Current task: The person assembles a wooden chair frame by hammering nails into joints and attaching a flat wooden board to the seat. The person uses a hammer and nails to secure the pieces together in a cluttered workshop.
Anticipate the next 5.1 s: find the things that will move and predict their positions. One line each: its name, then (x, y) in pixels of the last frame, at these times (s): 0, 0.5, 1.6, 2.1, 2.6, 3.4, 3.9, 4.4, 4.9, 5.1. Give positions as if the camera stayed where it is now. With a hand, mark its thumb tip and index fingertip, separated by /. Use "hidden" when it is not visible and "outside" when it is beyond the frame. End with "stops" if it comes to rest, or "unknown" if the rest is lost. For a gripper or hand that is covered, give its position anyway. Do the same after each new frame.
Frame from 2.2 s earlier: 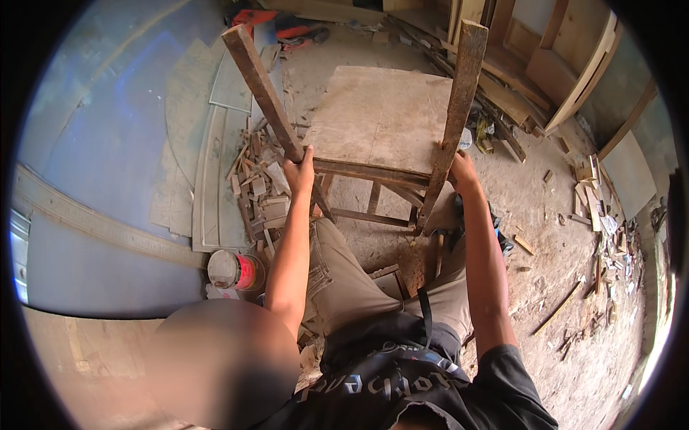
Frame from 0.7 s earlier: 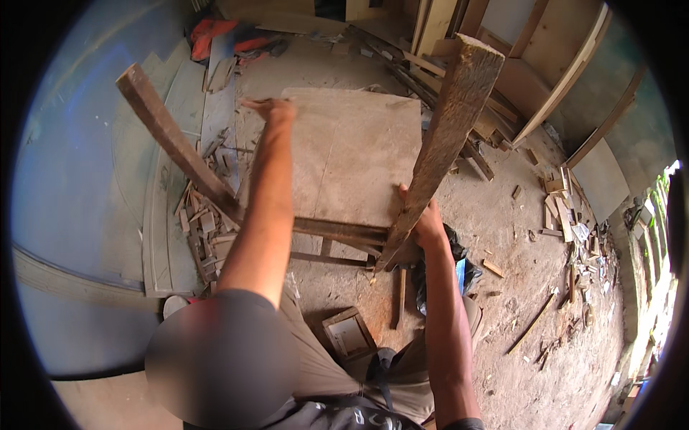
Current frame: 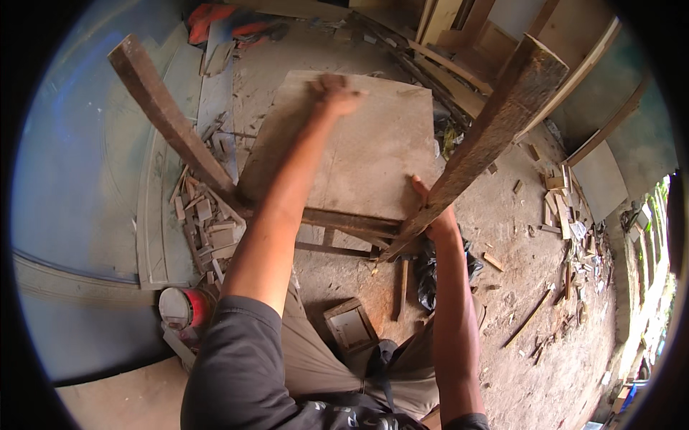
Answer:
dark wooden chair frame: (347, 224) (334, 223) (325, 223) (327, 222) (337, 224) (331, 225) (364, 225) stops
flat plywood seat board: (353, 148) (344, 146) (337, 138) (346, 145) (342, 160) (335, 148) (349, 151) (357, 139) (347, 146) (337, 147)
claw hammer with wooden handle: (404, 285) (404, 285) (404, 285) (404, 285) (404, 285) (404, 285) (405, 289) (412, 275) (406, 110) (411, 173)
left hand: (366, 90)/(344, 75) (332, 144)/(307, 125) (302, 144)/(284, 125) (331, 98)/(316, 80) (438, 130)/(433, 108) (369, 120)/(367, 101) (373, 150)/(361, 126) (370, 154)/(347, 131) (351, 162)/(328, 136) (346, 165)/(319, 139)
right hand: (414, 179)/(414, 181) (412, 179)/(408, 178) (410, 170)/(404, 171) (413, 178)/(409, 178) (416, 180)/(419, 182) (404, 179)/(400, 180) (405, 254)/(411, 259) (405, 284)/(412, 286) (414, 137)/(419, 126) (421, 190)/(430, 171)

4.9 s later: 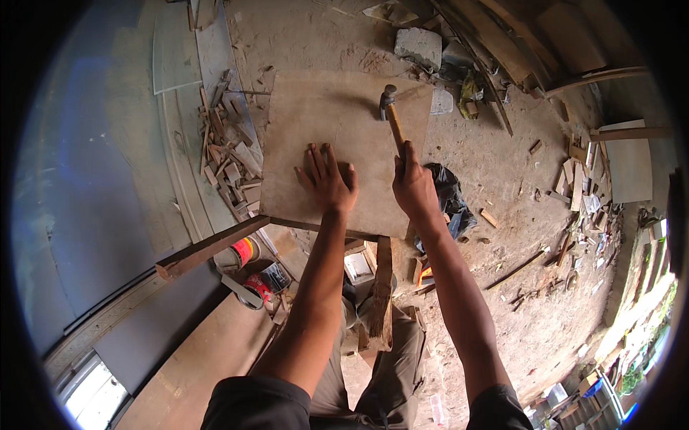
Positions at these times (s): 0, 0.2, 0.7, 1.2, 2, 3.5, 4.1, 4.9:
flat plywood seat board: (344, 150) (336, 150) (343, 148) (342, 149) (324, 139) (341, 148) (346, 142) (336, 153)
claw hammer with wooden handle: (396, 131) (396, 179) (399, 134) (397, 154) (347, 104) (384, 103) (427, 150) (426, 145)
left hand: (349, 165)/(326, 143) (345, 168)/(319, 146) (351, 173)/(327, 149) (355, 177)/(332, 153) (315, 136)/(286, 126) (350, 141)/(328, 117) (362, 152)/(329, 123) (269, 152)/(262, 154)
right hand: (401, 161)/(410, 143) (399, 212)/(412, 191) (403, 173)/(417, 154) (406, 190)/(415, 187) (357, 146)/(374, 131) (388, 136)/(395, 127) (398, 163)/(405, 172) (409, 173)/(413, 177)

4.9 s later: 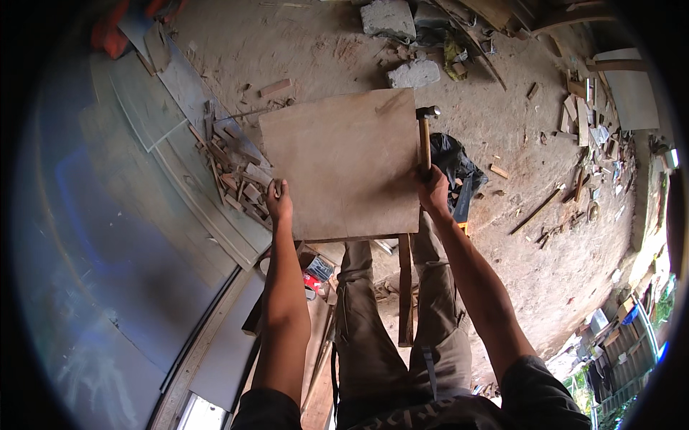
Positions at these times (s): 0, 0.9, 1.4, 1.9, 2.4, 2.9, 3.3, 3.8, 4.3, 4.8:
claw hammer with wooden handle: (425, 145) (420, 145) (423, 151) (430, 152) (437, 136) (434, 151) (428, 148) (435, 144) stops
left hand: (284, 179)/(277, 180) (285, 179)/(272, 181) (289, 180)/(275, 185) (365, 135)/(340, 115) (361, 136)/(336, 116) (362, 134)/(338, 113) (360, 135)/(336, 115) (278, 176)/(270, 183) (287, 198)/(285, 199) (304, 201)/(288, 198)
right hand: (415, 172)/(419, 172) (410, 171)/(420, 173) (409, 171)/(419, 175) (418, 180)/(427, 184) (415, 159)/(426, 161) (413, 161)/(420, 168) (404, 162)/(413, 164) (411, 158)/(420, 164) (420, 156)/(427, 165) (428, 164)/(434, 167)

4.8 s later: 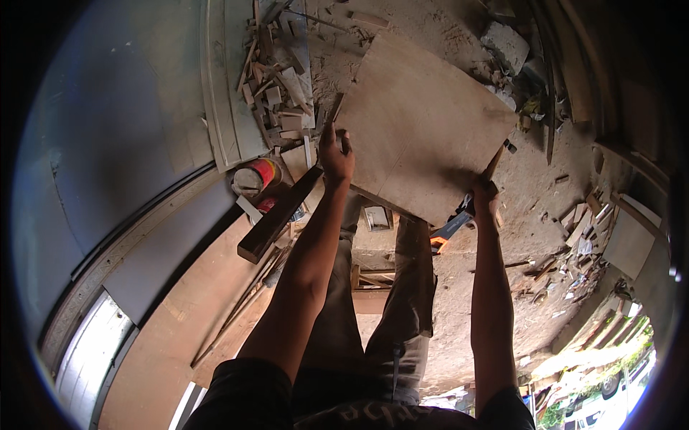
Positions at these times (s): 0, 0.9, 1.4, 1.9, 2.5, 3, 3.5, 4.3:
claw hammer with wooden handle: (492, 167) (493, 183) (492, 185) (484, 183) (482, 172) (498, 169) (469, 160) (473, 165)
left hand: (346, 134)/(331, 121) (359, 138)/(336, 127) (365, 144)/(335, 128) (358, 140)/(330, 126) (445, 130)/(435, 92) (437, 130)/(429, 99) stops

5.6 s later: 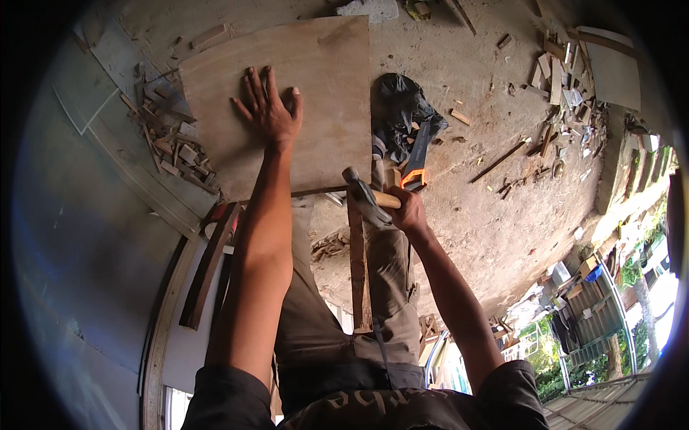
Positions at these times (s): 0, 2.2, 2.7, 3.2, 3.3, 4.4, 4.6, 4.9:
flat plywood seat board: (285, 113) (288, 106) (286, 110) (297, 112) (296, 110) (276, 106) (274, 100) (270, 104)
claw hammer with wooden handle: (382, 200) (405, 31) (386, 59) outside outside (286, 7) outside (208, 19)
left hand: (298, 89)/(271, 66) (294, 91)/(270, 71) (267, 33)/(246, 19) (278, 32)/(253, 30) (276, 34)/(250, 30) (275, 79)/(240, 66) (280, 80)/(244, 65) (287, 79)/(250, 63)
right hand: (385, 197)/(388, 197) (389, 56)/(393, 67) (372, 79)/(376, 94) outside/(395, 16) outside/(364, 7) (291, 6)/(304, 15) outside/(256, 3) (218, 14)/(234, 18)

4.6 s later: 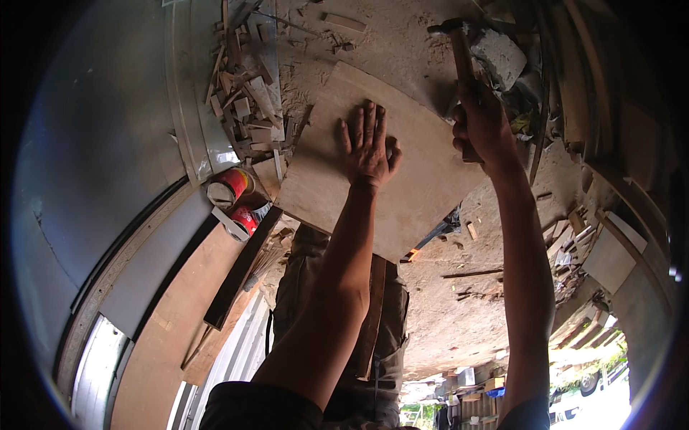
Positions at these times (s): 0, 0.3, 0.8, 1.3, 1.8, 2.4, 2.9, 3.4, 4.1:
flat plywood seat board: (379, 159) (372, 158) (371, 165) (370, 167) (368, 166) (365, 159) (377, 172) (382, 172) (414, 209)
claw hammer with wooden handle: (464, 70) (408, 63) (393, 68) (397, 74) (400, 118) (418, 137) (440, 256) (387, 281) (430, 242)
left hand: (394, 144)/(379, 108) (399, 148)/(385, 111) (407, 148)/(393, 113) (409, 147)/(394, 113) (415, 151)/(401, 116) (415, 162)/(390, 114) (405, 156)/(383, 106) (374, 209)/(381, 182) (432, 217)/(456, 204)
right hand: (461, 89)/(455, 98) (427, 77)/(429, 88) (415, 70)/(420, 79) (421, 82)/(422, 90) (404, 151)/(413, 148) (405, 178)/(419, 189) (415, 277)/(417, 275) (385, 287)/(383, 291) (421, 242)/(420, 246)

